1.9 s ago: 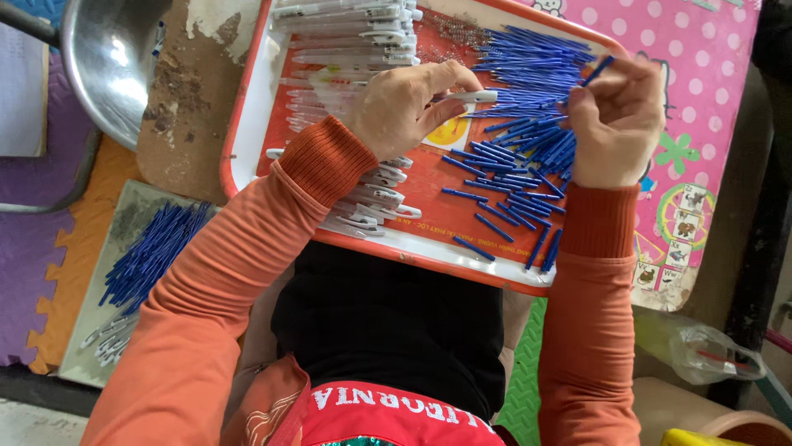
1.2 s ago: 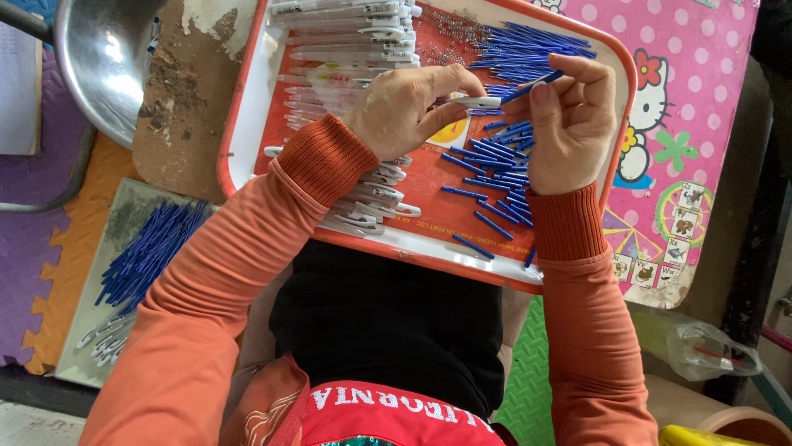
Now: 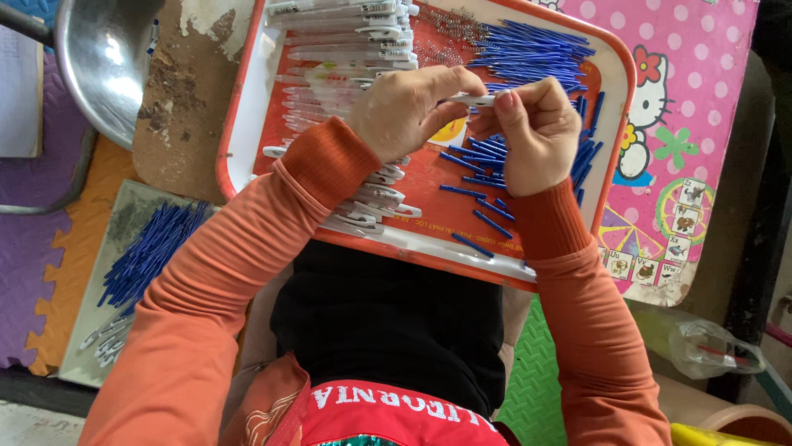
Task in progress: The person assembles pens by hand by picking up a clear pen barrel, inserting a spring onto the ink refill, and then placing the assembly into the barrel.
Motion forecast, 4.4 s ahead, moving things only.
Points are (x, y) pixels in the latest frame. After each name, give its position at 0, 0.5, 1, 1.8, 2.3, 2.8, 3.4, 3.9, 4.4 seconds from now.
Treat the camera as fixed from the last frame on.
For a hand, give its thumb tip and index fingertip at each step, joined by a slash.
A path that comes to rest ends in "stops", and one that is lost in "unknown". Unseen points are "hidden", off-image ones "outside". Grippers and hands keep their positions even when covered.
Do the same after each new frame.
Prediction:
clear pen barrel with white clip: (463, 100) (480, 85) (478, 89) (476, 93) hidden hidden hidden hidden hidden
clear pen barrel with white clip: hidden hidden hidden hidden hidden hidden hidden (364, 115) (391, 99)
left hand: (473, 106)/(479, 91) (463, 92)/(477, 77) (462, 97)/(476, 81) (465, 100)/(478, 85) outside (115, 87)/(111, 56) (363, 116)/(358, 106) (368, 125)/(362, 109) (391, 102)/(391, 96)
right hand: (507, 90)/(511, 105) (554, 74)/(539, 80) (545, 77)/(535, 87) (546, 78)/(536, 91) (569, 71)/(557, 76) (538, 83)/(534, 92) (451, 110)/(448, 107) (453, 112)/(449, 106) (470, 102)/(469, 97)

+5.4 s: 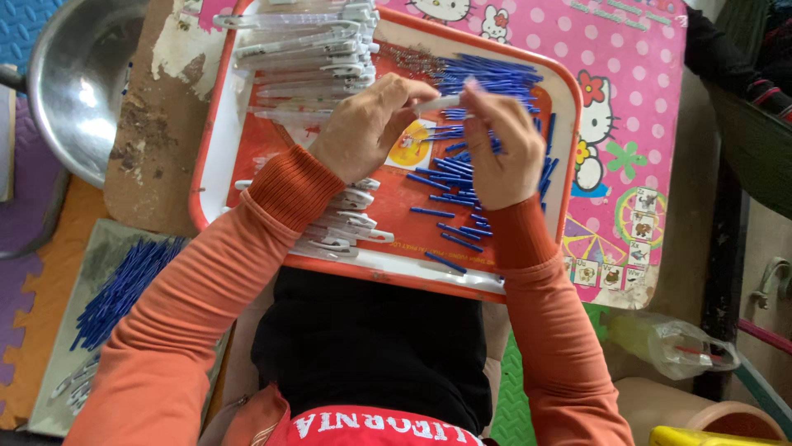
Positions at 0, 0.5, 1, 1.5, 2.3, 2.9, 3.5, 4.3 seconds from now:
clear pen barrel with white clip: (421, 108) (407, 90) (413, 104) (415, 106) (414, 113) (416, 111) (413, 102) (417, 120)
thin blue ink refill: hidden hidden hidden hidden (511, 111) (470, 102) hidden hidden
left hand: (417, 113)/(432, 95) (401, 98)/(416, 79) (409, 111)/(424, 93) (409, 113)/(425, 97) (415, 115)/(426, 102) (411, 113)/(427, 100) (407, 106)/(422, 94) (410, 126)/(433, 113)
right hand: (475, 112)/(473, 85) (469, 120)/(473, 125) (496, 100)/(493, 105) (492, 101)/(491, 106) (513, 103)/(492, 109) (465, 123)/(463, 119) (455, 144)/(451, 146) (494, 113)/(487, 92)

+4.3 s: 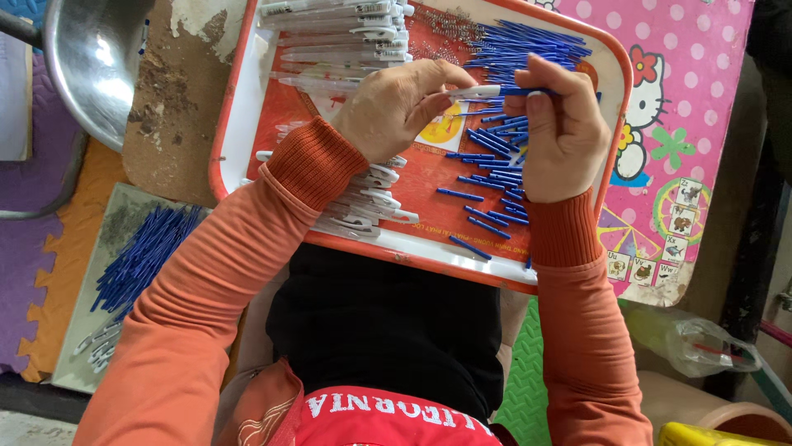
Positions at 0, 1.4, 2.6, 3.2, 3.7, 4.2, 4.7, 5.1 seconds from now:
left hand: (449, 100)/(472, 87) (450, 98)/(464, 89) (453, 98)/(471, 90) (456, 101)/(469, 91) (456, 100)/(470, 91) outside (112, 108)/(82, 72) (346, 86)/(344, 70)
right hand: (541, 90)/(536, 65) (537, 86)/(533, 80) (535, 88)/(531, 85) (536, 89)/(529, 88) (535, 87)/(531, 91) (553, 85)/(549, 90) (536, 88)/(535, 98) (555, 81)/(553, 94)

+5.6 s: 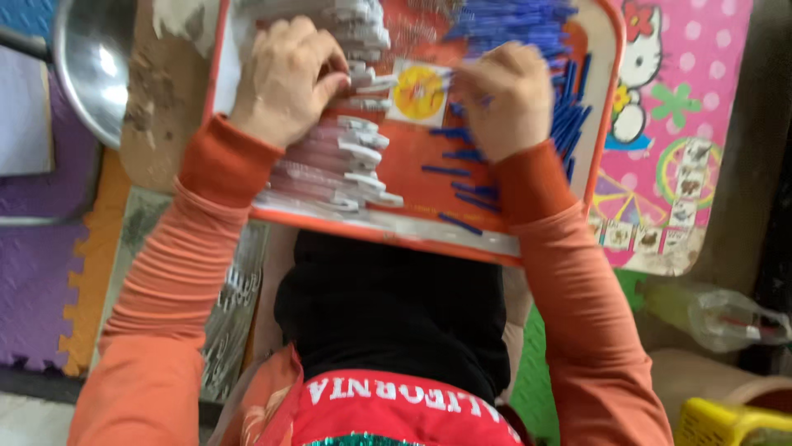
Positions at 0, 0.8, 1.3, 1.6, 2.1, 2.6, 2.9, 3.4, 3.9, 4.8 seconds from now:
clear pen barrel with white clip: hidden (335, 97) (340, 89) (373, 67) (401, 58) (403, 61) (400, 58) (414, 68) (418, 65) (407, 65)
small metal spring: hidden hidden hidden (425, 54) (430, 68) (434, 82) (441, 73) (453, 57) hidden hidden
left hand: (345, 80)/(333, 71) (334, 87)/(332, 79) (347, 89)/(344, 76) (380, 67)/(380, 59) (424, 64)/(410, 69) (425, 65)/(408, 83) (422, 67)/(408, 54) (421, 70)/(434, 43) stops
right hand: (463, 68)/(452, 70) (422, 91)/(421, 89) (443, 85)/(436, 62) (447, 80)/(442, 63) (441, 89)/(440, 62) (450, 81)/(448, 79) (465, 71)/(459, 66) (473, 65)/(468, 61) (467, 68)/(460, 68) (498, 65)/(492, 36)

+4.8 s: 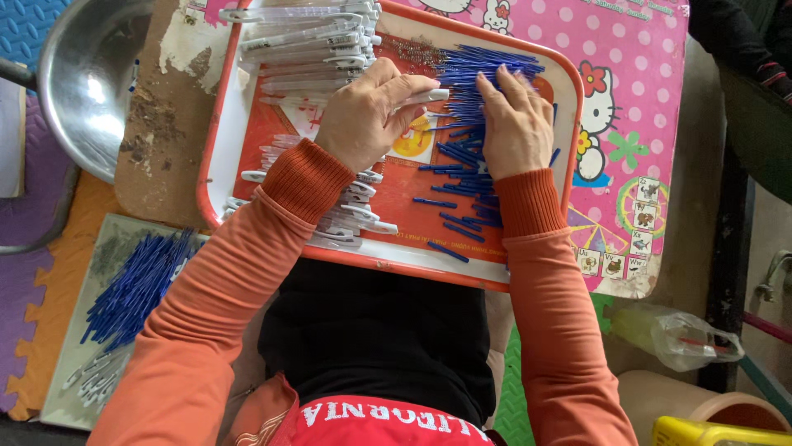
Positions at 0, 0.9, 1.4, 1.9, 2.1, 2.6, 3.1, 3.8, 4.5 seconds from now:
clear pen barrel with white clip: (408, 99) (412, 104) (416, 112) (409, 74) (417, 102) (421, 113) (422, 119) (429, 118) (446, 105)
blue pen plunger: hidden hidden hidden hidden (459, 154) (468, 110) (483, 122) (489, 110) (496, 98)
left hand: (420, 106)/(433, 83) (422, 110)/(433, 87) (430, 112)/(436, 97) (419, 88)/(429, 54) (429, 104)/(441, 81) (435, 117)/(445, 101) (436, 123)/(449, 111) (435, 126)/(450, 103) (431, 112)/(441, 95)
right hand: (488, 102)/(483, 75) (482, 97)/(478, 101) (462, 109)/(443, 107) (442, 150)/(441, 146) (447, 155)/(448, 150) (483, 111)/(471, 102) (471, 120)/(478, 106) (467, 109)/(460, 113) (513, 93)/(502, 108)

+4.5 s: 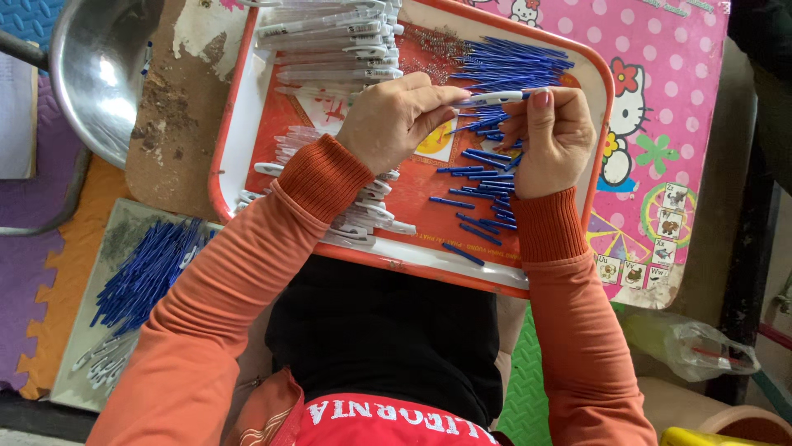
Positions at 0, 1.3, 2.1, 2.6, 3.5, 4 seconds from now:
clear pen barrel with white clip: hidden hidden hidden hidden (397, 149) (431, 108)
left hand: (454, 108)/(466, 89) (455, 114)/(469, 97) outside (96, 88)/(81, 65) (412, 156)/(411, 155) (437, 119)/(423, 110)
right hand: (544, 90)/(531, 105) (536, 96)/(526, 109) (535, 96)/(535, 89) (516, 107)/(512, 106) (514, 106)/(512, 109) (489, 118)/(486, 116)

